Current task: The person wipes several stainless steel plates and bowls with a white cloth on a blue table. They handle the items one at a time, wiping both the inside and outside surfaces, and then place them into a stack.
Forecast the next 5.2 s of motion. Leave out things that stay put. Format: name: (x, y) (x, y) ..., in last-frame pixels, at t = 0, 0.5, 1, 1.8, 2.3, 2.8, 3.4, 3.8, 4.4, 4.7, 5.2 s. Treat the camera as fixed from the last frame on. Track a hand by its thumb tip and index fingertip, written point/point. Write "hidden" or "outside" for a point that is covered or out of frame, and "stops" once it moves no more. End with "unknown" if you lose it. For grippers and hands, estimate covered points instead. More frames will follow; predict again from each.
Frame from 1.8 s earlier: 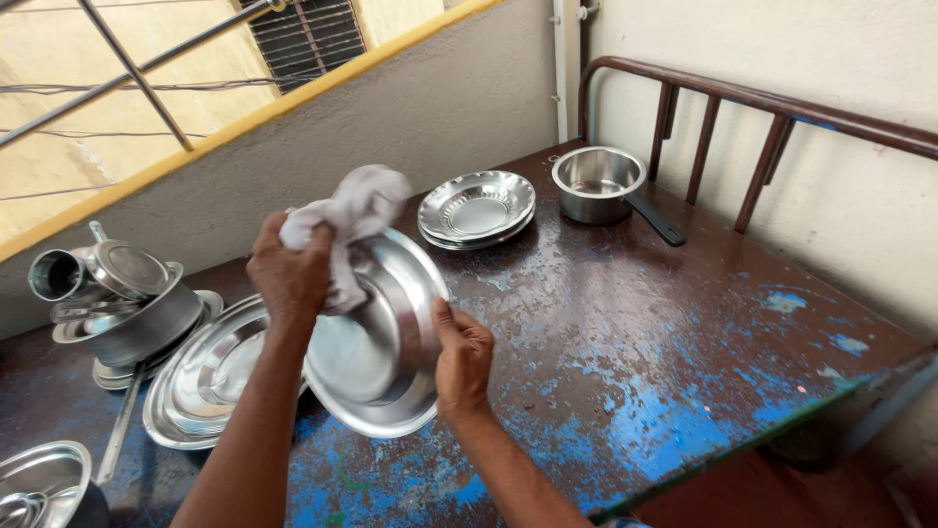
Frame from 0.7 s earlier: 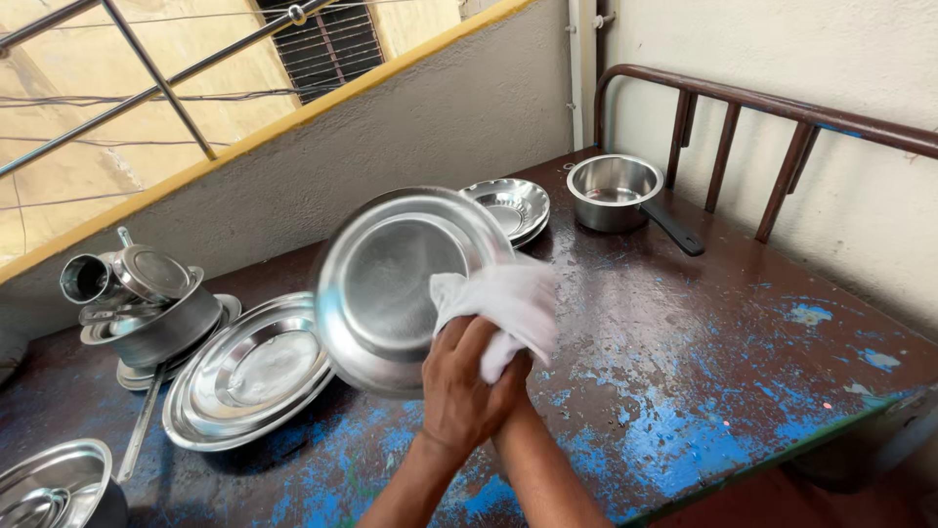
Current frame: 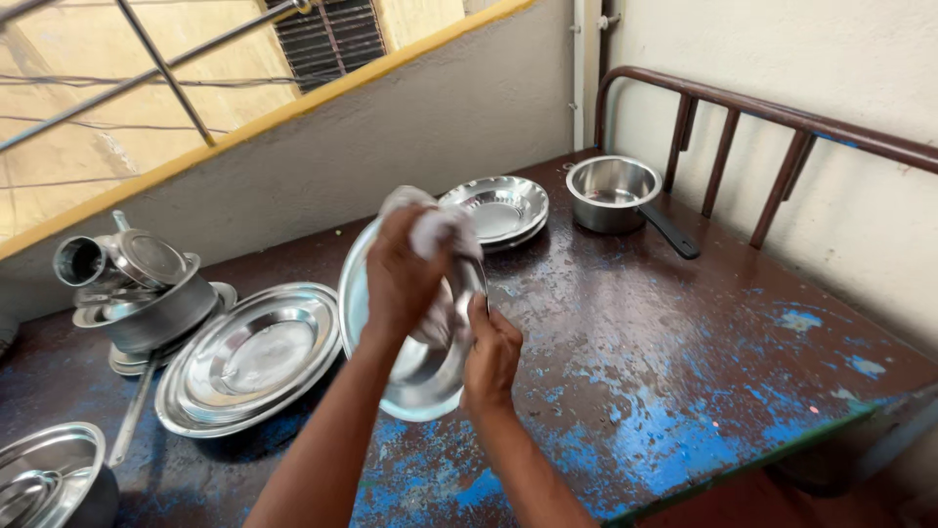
round steel plate: (410, 315) (396, 300) (444, 285) (411, 293) (417, 283) (419, 306) (442, 272) (404, 312) (390, 345) (397, 335) (388, 324)
white cloth: (437, 242) (454, 228) (357, 300) (424, 246) (453, 280) (361, 219) (401, 291) (383, 236) (418, 302) (470, 314) (365, 367)
left hand: (450, 226)/(433, 203) (449, 265)/(425, 238) (366, 303)/(345, 300) (434, 290)/(418, 255) (471, 302)/(453, 259) (349, 231)/(331, 222) (358, 305)/(334, 268) (361, 199)/(340, 175) (363, 265)/(375, 258) (417, 301)/(378, 258) (284, 370)/(292, 360)
right hand: (483, 299)/(466, 332) (471, 307)/(453, 302) (530, 279)/(505, 273) (503, 290)/(480, 280) (513, 287)/(486, 278) (511, 291)/(478, 285) (530, 288)/(506, 279) (498, 289)/(479, 288) (461, 297)/(444, 294) (486, 299)/(458, 290) (483, 292)/(455, 293)

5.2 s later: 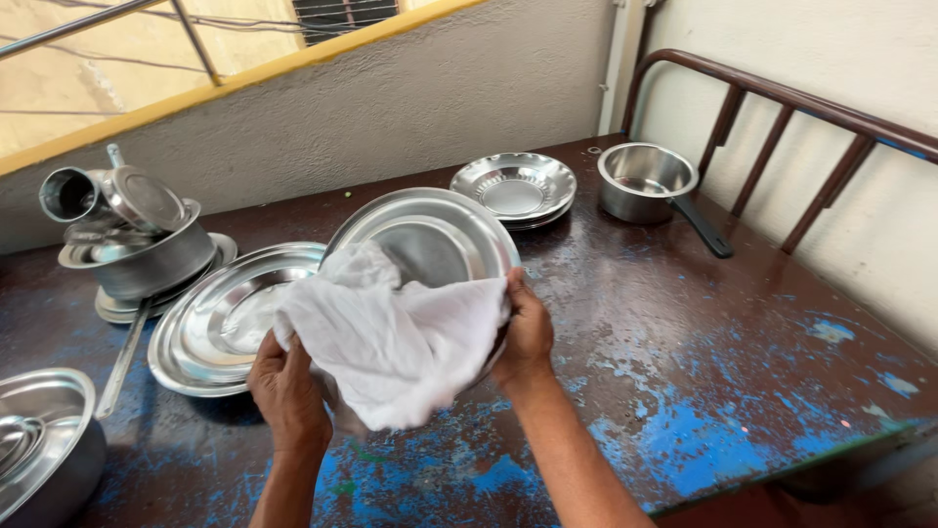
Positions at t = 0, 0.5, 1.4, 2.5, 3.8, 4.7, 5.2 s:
round steel plate: (418, 293) (406, 299) (390, 344) (371, 359) (381, 363) (386, 357) (364, 353)
white cloth: (388, 337) (391, 341) (366, 340) (334, 280) (363, 299) (396, 258) (448, 263)
left hand: (303, 332)/(310, 321) (317, 328)/(327, 300) (296, 331)/(336, 307) (353, 358)/(338, 320) (361, 360)/(342, 323) (364, 368)/(338, 324) (356, 361)/(333, 322)
right hand: (523, 270)/(489, 268) (507, 280)/(475, 282) (317, 401)/(332, 332) (293, 254)/(324, 242) (284, 287)/(313, 265) (293, 266)/(320, 261) (403, 202)/(421, 224)

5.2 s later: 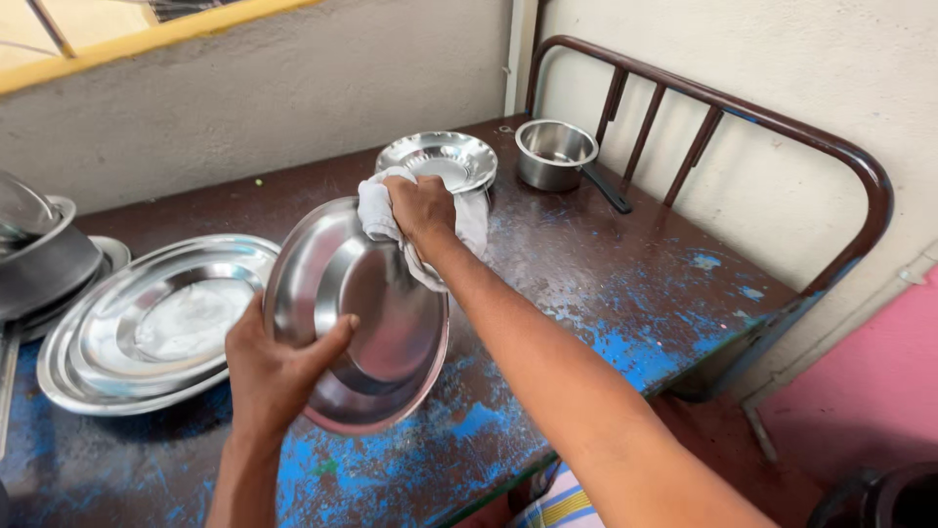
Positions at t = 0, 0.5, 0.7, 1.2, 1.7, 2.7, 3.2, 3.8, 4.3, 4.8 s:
round steel plate: (358, 314) (347, 306) (353, 318) (371, 317) (381, 287) (361, 320) (359, 308) (393, 314) (377, 316) (370, 306)
white cloth: (418, 227) (400, 224) (369, 219) (384, 231) (447, 224) (390, 244) (414, 257) (412, 237) (430, 246) (444, 267)
left hand: (354, 320)/(319, 288) (342, 319)/(312, 275) (352, 324)/(324, 294) (361, 324)/(334, 284) (389, 340)/(357, 296) (347, 320)/(328, 283) (349, 305)/(316, 274) (365, 311)/(329, 274) (378, 316)/(345, 295) (366, 319)/(330, 281)
right hand: (371, 169)/(386, 191) (386, 177)/(387, 198) (314, 245)/(329, 246) (262, 269)/(285, 237) (430, 163)/(426, 179) (330, 205)/(348, 218) (406, 177)/(410, 202) (294, 252)/(310, 227) (341, 199)/(332, 201) (432, 182)/(426, 198)

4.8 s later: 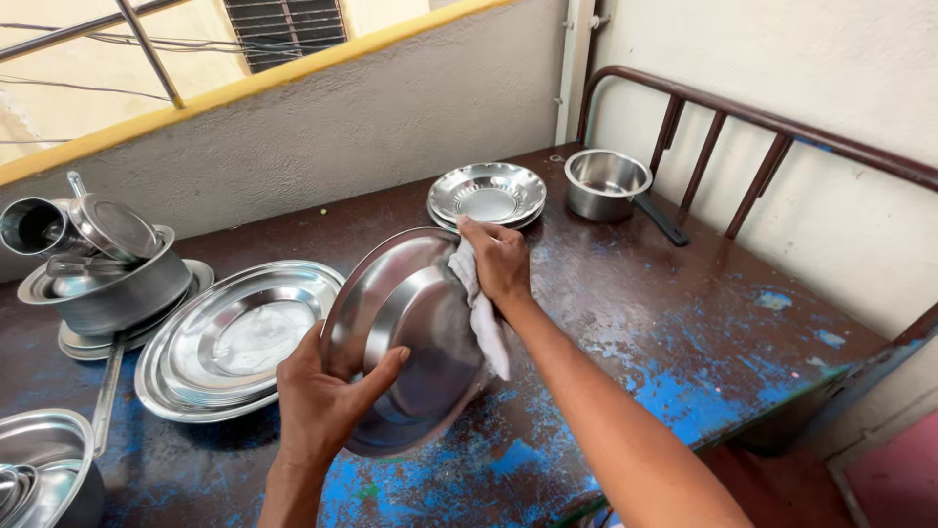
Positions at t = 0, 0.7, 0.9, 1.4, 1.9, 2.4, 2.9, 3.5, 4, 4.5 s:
round steel plate: (406, 340) (377, 348) (382, 346) (379, 351) (382, 334) (390, 347) (393, 342) (371, 337) (390, 343) (386, 340)
white cloth: (478, 301) (432, 285) (414, 296) (449, 272) (454, 306) (478, 329) (459, 295) (445, 296) (446, 263) (463, 311)
left hand: (402, 354)/(370, 316) (371, 341)/(344, 323) (374, 339)/(339, 319) (377, 350)/(351, 323) (385, 336)/(352, 298) (395, 334)/(360, 296) (387, 339)/(352, 305) (377, 333)/(344, 303) (391, 331)/(353, 318) (390, 329)/(352, 297)
right hand: (467, 220)/(462, 234) (257, 301)/(298, 306) (349, 204)/(348, 237) (308, 246)/(315, 252) (436, 211)/(433, 243) (450, 231)/(455, 250) (425, 204)/(427, 244) (426, 202)/(431, 241) (318, 257)/(341, 259) (438, 213)/(434, 226)

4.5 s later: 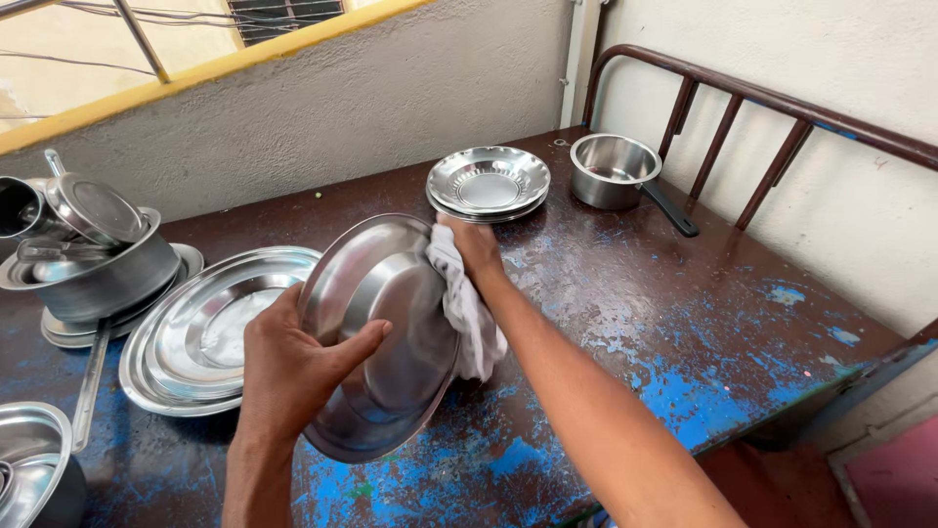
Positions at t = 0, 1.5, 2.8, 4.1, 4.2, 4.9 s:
round steel plate: (380, 337) (373, 318) (388, 327) (358, 343) (352, 344) (355, 331)
white cloth: (465, 305) (377, 227) (417, 254) (463, 319) (462, 321) (423, 313)
left hand: (384, 326)/(343, 290) (243, 309)/(288, 322) (377, 335)/(357, 315) (322, 342)/(310, 324) (300, 336)/(303, 329) (243, 347)/(288, 336)
right hand: (440, 200)/(435, 213) (258, 261)/(274, 183) (310, 275)/(320, 262) (452, 248)/(458, 275) (454, 251)/(466, 271) (406, 244)/(423, 230)

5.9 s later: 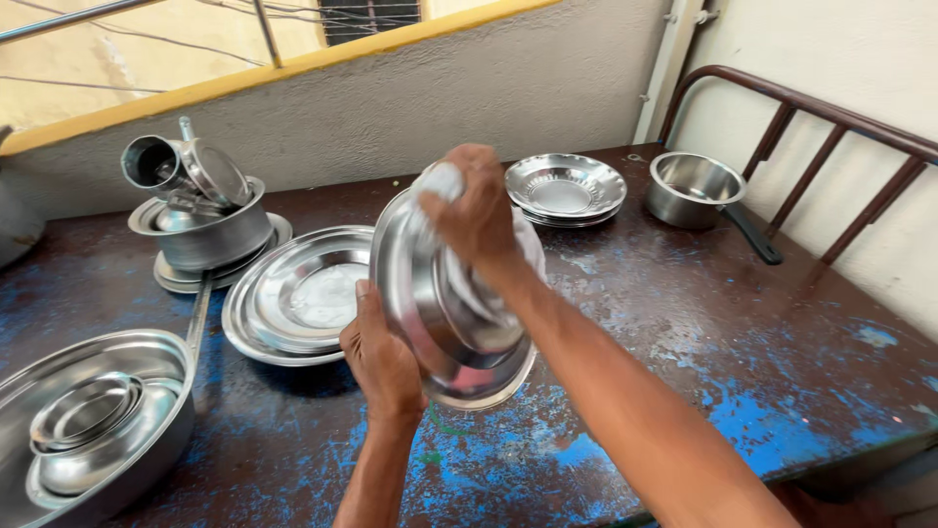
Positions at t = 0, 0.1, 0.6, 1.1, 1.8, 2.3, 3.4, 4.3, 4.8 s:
round steel plate: (451, 290) (445, 281) (471, 267) (439, 269) (481, 288) (499, 285) (438, 263) (445, 283) (442, 278)
white cloth: (476, 235) (482, 229) (494, 242) (518, 287) (508, 257) (521, 276) (443, 331) (514, 247) (465, 303)
left hand: (356, 280)/(402, 315) (356, 279)/(403, 310) (358, 276)/(396, 262) (341, 284)/(363, 264) (367, 278)/(396, 257) (352, 284)/(397, 253) (323, 306)/(349, 284) (330, 283)/(362, 273) (331, 289)/(364, 263)
right hand: (427, 188)/(449, 161) (436, 190)/(450, 171) (403, 244)/(413, 229) (507, 244)/(516, 237) (430, 201)/(429, 199) (386, 293)/(387, 279) (402, 345)/(405, 304) (498, 188)/(501, 171) (354, 273)/(338, 253)

